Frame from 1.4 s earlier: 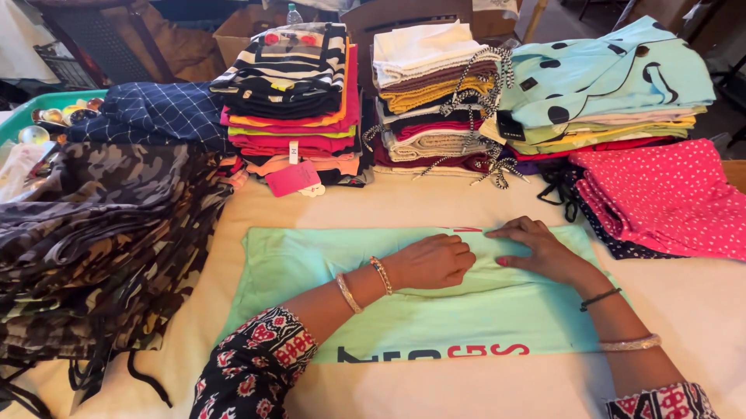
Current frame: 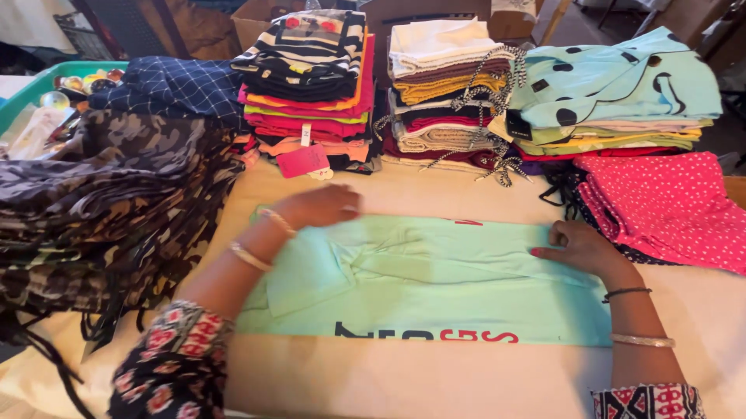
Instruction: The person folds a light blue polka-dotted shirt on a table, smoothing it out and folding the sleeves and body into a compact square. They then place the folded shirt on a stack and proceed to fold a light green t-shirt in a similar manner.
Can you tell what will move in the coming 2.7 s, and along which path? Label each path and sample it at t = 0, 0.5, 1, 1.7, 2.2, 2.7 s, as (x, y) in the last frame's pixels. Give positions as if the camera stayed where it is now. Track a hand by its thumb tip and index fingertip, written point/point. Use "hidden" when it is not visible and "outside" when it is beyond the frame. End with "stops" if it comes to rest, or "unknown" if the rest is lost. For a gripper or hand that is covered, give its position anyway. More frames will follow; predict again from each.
light green t-shirt: (429, 282) (421, 274) (413, 278) (414, 275) (411, 273) (401, 280)
left hand: (355, 222)/(354, 214) (280, 209)/(282, 197) (323, 272)/(325, 232) (296, 273)/(299, 264) (278, 306)/(298, 275) (308, 219)/(306, 216)
right hand: (534, 254)/(559, 250) (545, 240)/(566, 231) (543, 239)/(565, 222) (545, 237)/(565, 222) (551, 237)/(566, 211) (359, 251)/(352, 217)

